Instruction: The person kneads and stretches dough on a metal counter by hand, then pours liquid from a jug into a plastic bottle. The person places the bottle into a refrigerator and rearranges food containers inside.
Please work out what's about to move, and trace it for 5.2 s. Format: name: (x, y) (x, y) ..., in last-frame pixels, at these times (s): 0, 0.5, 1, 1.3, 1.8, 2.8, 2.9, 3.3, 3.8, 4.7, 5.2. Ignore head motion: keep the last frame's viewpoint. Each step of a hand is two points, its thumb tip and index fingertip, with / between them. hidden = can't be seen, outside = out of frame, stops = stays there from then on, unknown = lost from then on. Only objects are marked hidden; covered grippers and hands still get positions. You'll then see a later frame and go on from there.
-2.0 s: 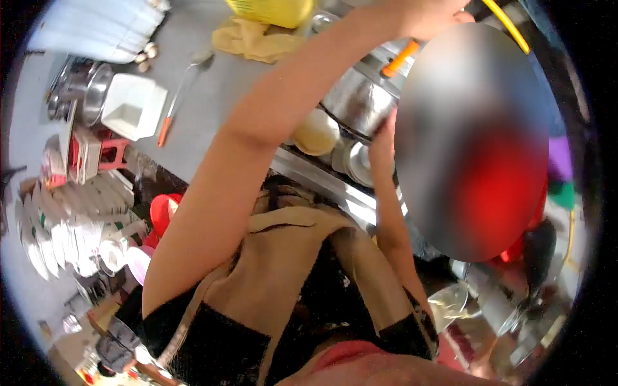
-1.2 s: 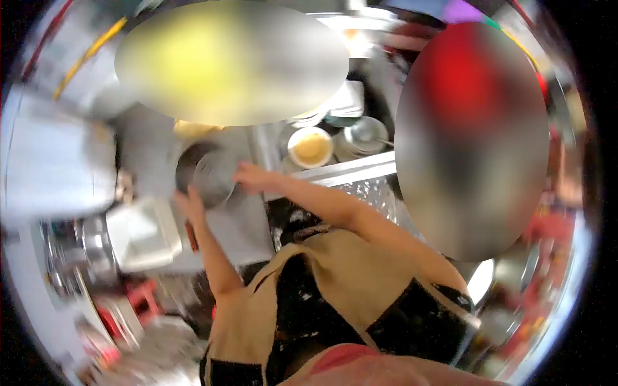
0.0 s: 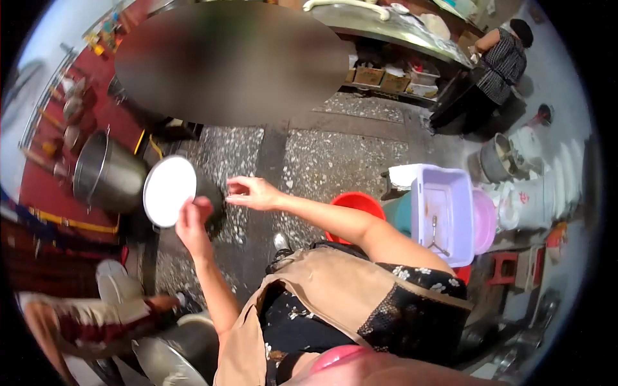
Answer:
long white dough roll: (348, 3) (348, 3) (348, 3) (348, 3) (348, 3) (344, 13) (343, 17) outside outside outside outside
left hand: (194, 208)/(194, 195) outside (340, 5)/(338, 3) (348, 8)/(353, 8) (331, 5)/outside (317, 15)/(308, 24) (316, 23)/(311, 30) outside outside outside outside
right hand: (232, 203)/(229, 184) (246, 95)/(246, 95) outside outside outside (376, 18)/(382, 25) (371, 15)/(378, 22) outside outside outside outside

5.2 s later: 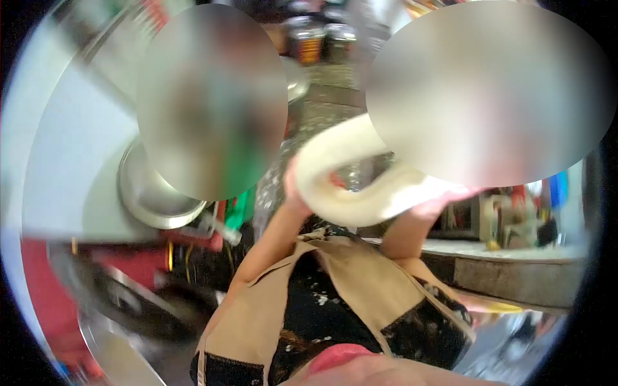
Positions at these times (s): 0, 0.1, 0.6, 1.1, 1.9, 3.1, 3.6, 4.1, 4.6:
long white dough roll: (357, 174) (439, 121) (492, 88) (534, 103) (553, 103) (490, 23) (467, 1) outside outside
left hand: (297, 146)/(328, 145) (362, 107)/(386, 110) (431, 62)/(447, 72) (517, 84)/(520, 89) (543, 94)/(545, 96) (477, 15)/(480, 18) outside outside outside
right hand: (492, 156)/(470, 105) (520, 136)/(510, 93) (542, 125)/(531, 93) (563, 129)/(562, 115) (565, 106)/(566, 103) (502, 26)/(495, 20) (481, 5)/(474, 2) outside outside

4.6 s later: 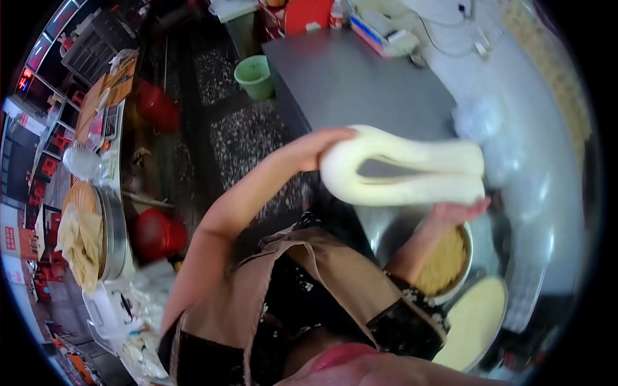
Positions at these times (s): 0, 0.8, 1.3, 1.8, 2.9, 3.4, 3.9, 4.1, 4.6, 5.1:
long white dough roll: (404, 169) (342, 92) (342, 92) (342, 92) (342, 92) (342, 92) (342, 92) (344, 97) (331, 107) (332, 97)
clear flour tub: hidden outside outside outside (339, 16) (344, 30) stops
left hand: (352, 133)/(361, 140) outside outside outside (326, 22)/(324, 25) (327, 21)/(325, 24) (317, 32)/(315, 37) (331, 60)/(332, 55) (332, 97)/(342, 93) (319, 76)/(327, 67)
right hand: (485, 202)/(475, 170) (349, 112)/(351, 121) (305, 50)/(308, 64) (301, 64)/(306, 70) (342, 23)/(344, 22) (334, 38)/(337, 40) (422, 108)/(422, 109) (423, 102)/(423, 102) (411, 114)/(411, 114) (372, 87)/(375, 86)

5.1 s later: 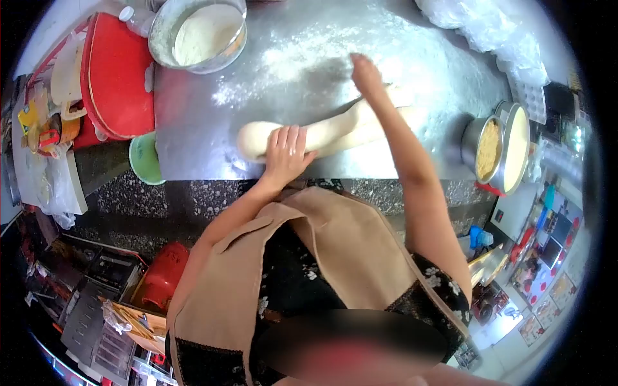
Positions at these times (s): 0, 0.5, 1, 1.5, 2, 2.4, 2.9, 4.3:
long white dough roll: (323, 130) (332, 127) (324, 129) (322, 126) (317, 127) (302, 116) (324, 61) (346, 56)
left hand: (314, 150)/(305, 129) (316, 133)/(305, 116) (314, 126)/(303, 106) (309, 131)/(296, 107) (314, 133)/(312, 104) (338, 46)/(330, 25) (399, 81)/(398, 55) (307, 99)/(309, 70)
right hand: (341, 67)/(339, 60) (354, 30)/(356, 13) (341, 14)/(351, 1) (197, 56)/(187, 50) (360, 53)/(360, 44) (443, 126)/(442, 121) (436, 130)/(437, 124) (413, 118)/(423, 106)

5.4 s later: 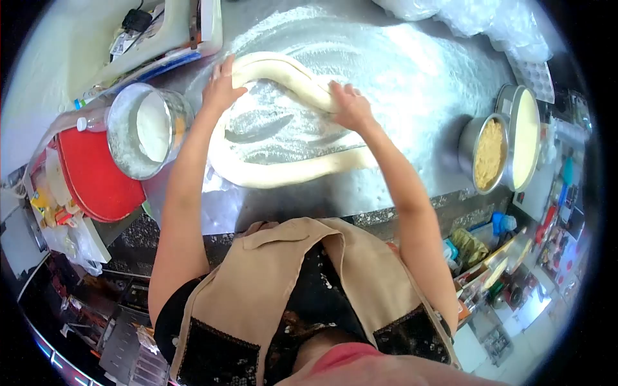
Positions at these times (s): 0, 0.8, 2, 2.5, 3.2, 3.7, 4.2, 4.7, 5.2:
long white dough roll: (256, 125) (300, 133) (285, 140) (297, 148) (324, 114) (332, 115) (367, 109) (372, 106) (373, 104)
left hand: (239, 84)/(231, 58) (298, 114)/(305, 91) (232, 134)/(235, 133) (252, 139)/(236, 117) (300, 113)/(294, 112) (307, 141)/(308, 129) (406, 103)/(407, 88) (413, 96)/(418, 81) (411, 98)/(418, 82)
right hand: (338, 109)/(336, 83) (336, 90)/(330, 85) (256, 126)/(254, 119) (355, 148)/(357, 141) (416, 120)/(418, 117) (418, 119)/(420, 116) (427, 98)/(426, 93) (429, 91)/(427, 90) (429, 93)/(429, 90)

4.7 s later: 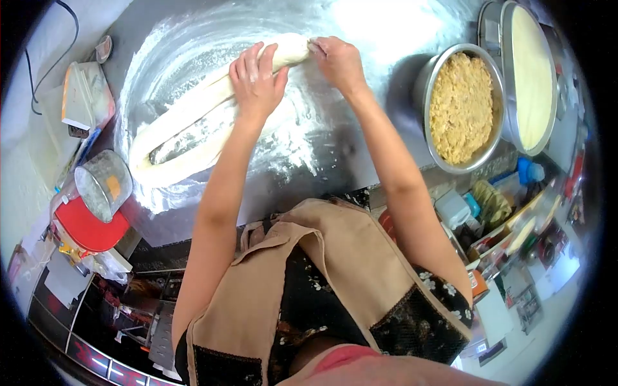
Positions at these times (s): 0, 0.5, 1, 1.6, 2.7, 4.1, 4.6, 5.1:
long white dough roll: (217, 116) (214, 115) (211, 118) (206, 124) (157, 175) (162, 169) (168, 173) (191, 178)
left hand: (284, 68)/(276, 47) (284, 71)/(277, 48) (283, 74)/(278, 54) (282, 83)/(281, 65) (181, 207)/(177, 201) (149, 226)/(144, 224) (181, 183)/(176, 183) (217, 144)/(213, 141)
right hand: (313, 48)/(315, 46) (310, 51)/(311, 46) (318, 44)/(322, 43) (303, 48)/(310, 45) (200, 167)/(209, 169) (211, 149)/(212, 138) (211, 90)/(213, 71) (292, 131)/(284, 105)

